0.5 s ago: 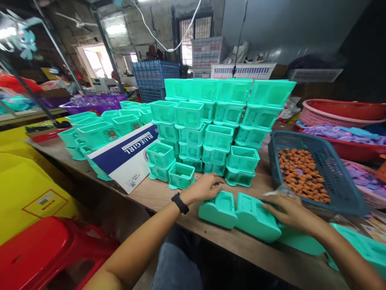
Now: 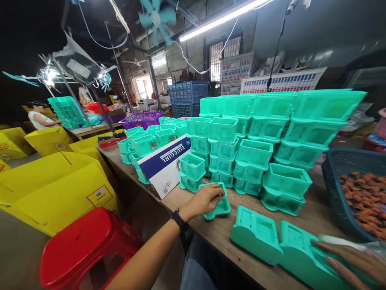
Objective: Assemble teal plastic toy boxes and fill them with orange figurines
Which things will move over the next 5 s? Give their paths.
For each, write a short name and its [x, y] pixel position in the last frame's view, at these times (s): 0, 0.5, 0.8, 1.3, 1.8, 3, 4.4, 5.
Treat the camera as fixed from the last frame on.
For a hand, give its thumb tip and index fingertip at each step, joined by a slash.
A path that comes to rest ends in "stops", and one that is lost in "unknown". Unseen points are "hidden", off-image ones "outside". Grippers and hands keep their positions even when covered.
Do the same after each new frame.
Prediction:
teal plastic toy box: [217, 201] [217, 215] [215, 212] [214, 207] stops
teal plastic toy box: [193, 166] [193, 166] [195, 166] [173, 194] [189, 198] hidden hidden hidden
teal plastic toy box: [191, 183] [191, 183] [191, 183] [192, 178] [195, 178] stops
left hand: [222, 198]/[223, 200] [225, 190]/[225, 191] [191, 170]/[196, 165] [171, 187]/[178, 189] [185, 198]/[192, 199] outside outside [378, 233]/[368, 221]

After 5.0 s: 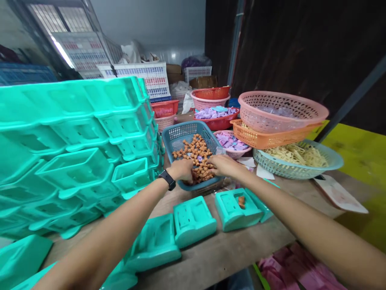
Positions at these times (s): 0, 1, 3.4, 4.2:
teal plastic toy box: [118, 277] [118, 277] [118, 277] [109, 269]
orange figurine: hidden [199, 204] hidden [172, 239]
orange figurine: hidden [175, 192] [161, 238] [161, 238]
orange figurine: hidden hidden [175, 221] [123, 258]
left hand: [195, 176]/[193, 171] [174, 193]/[167, 204] [181, 176]/[183, 172] outside
right hand: [208, 171]/[208, 166] [199, 201]/[209, 212] [158, 240]/[170, 225] [108, 265]/[105, 264]

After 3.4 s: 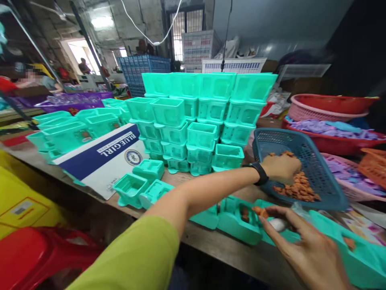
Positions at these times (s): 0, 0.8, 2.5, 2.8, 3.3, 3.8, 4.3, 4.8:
teal plastic toy box: [205, 216] [200, 208] stops
teal plastic toy box: [157, 195] [160, 202] stops
teal plastic toy box: [130, 189] [130, 189] [130, 189] [130, 189] [120, 193] [113, 193] stops
orange figurine: [260, 212] [208, 208] [209, 201] stops
orange figurine: hidden hidden hidden [162, 181] [132, 186] [154, 171] [154, 167] [154, 166]
orange figurine: hidden hidden hidden hidden [94, 193] [98, 187] [106, 180] [115, 187]
left hand: [280, 178]/[280, 176] [169, 195]/[162, 201] [184, 166]/[180, 166] [131, 175]/[130, 175] [114, 194]/[114, 192] [115, 190]/[120, 190] [121, 184]/[128, 182] [132, 184]/[131, 183]
right hand: [262, 216]/[262, 212] [215, 205]/[207, 203] unknown

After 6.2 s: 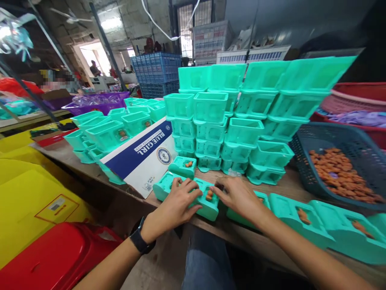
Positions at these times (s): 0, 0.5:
teal plastic toy box: [204, 200] [213, 193]
left hand: [200, 206]/[202, 198] [230, 212]/[235, 202]
right hand: [210, 188]/[216, 194] [356, 238]/[344, 245]

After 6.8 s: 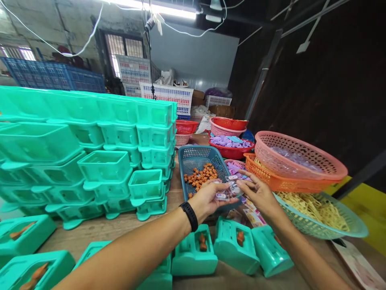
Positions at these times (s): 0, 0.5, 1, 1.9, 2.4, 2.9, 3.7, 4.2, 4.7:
bunch of small clear packets: [228, 190] [228, 197] [243, 206] [273, 218] [283, 234] [284, 230] [285, 224] [282, 226] [272, 226]
small clear packet: hidden [244, 190] [281, 212] [308, 232] [305, 233] [296, 224] hidden hidden hidden
left hand: [229, 187]/[226, 179] [233, 196]/[225, 186] [252, 217]/[246, 198] [282, 239]/[284, 226] [277, 246]/[289, 236] unknown
right hand: [235, 181]/[231, 175] [240, 190]/[244, 191] [288, 212]/[284, 213] [294, 228]/[288, 226] [295, 222]/[293, 217] [278, 221]/[285, 227] [282, 224]/[285, 227] [283, 225]/[281, 228] [277, 224]/[281, 230]

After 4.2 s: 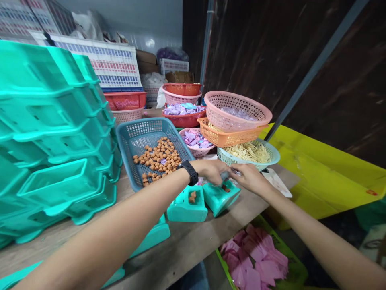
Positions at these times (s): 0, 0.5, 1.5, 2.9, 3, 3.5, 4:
bunch of small clear packets: [225, 176] [218, 178] [168, 181] [173, 185] [173, 187] [184, 193] [184, 187]
small clear packet: hidden hidden hidden [193, 199] [209, 197] [212, 194] [212, 192]
left hand: [214, 184]/[227, 186] [208, 186]/[221, 186] [178, 183]/[174, 174] [173, 198]/[179, 185] [170, 202]/[179, 192] [173, 217]/[187, 209] [175, 216]/[192, 205]
right hand: [229, 173]/[227, 177] [225, 174]/[228, 178] [220, 191]/[216, 188] [196, 187]/[196, 182] [202, 188]/[203, 176] [211, 200]/[207, 181] [213, 199]/[204, 179]

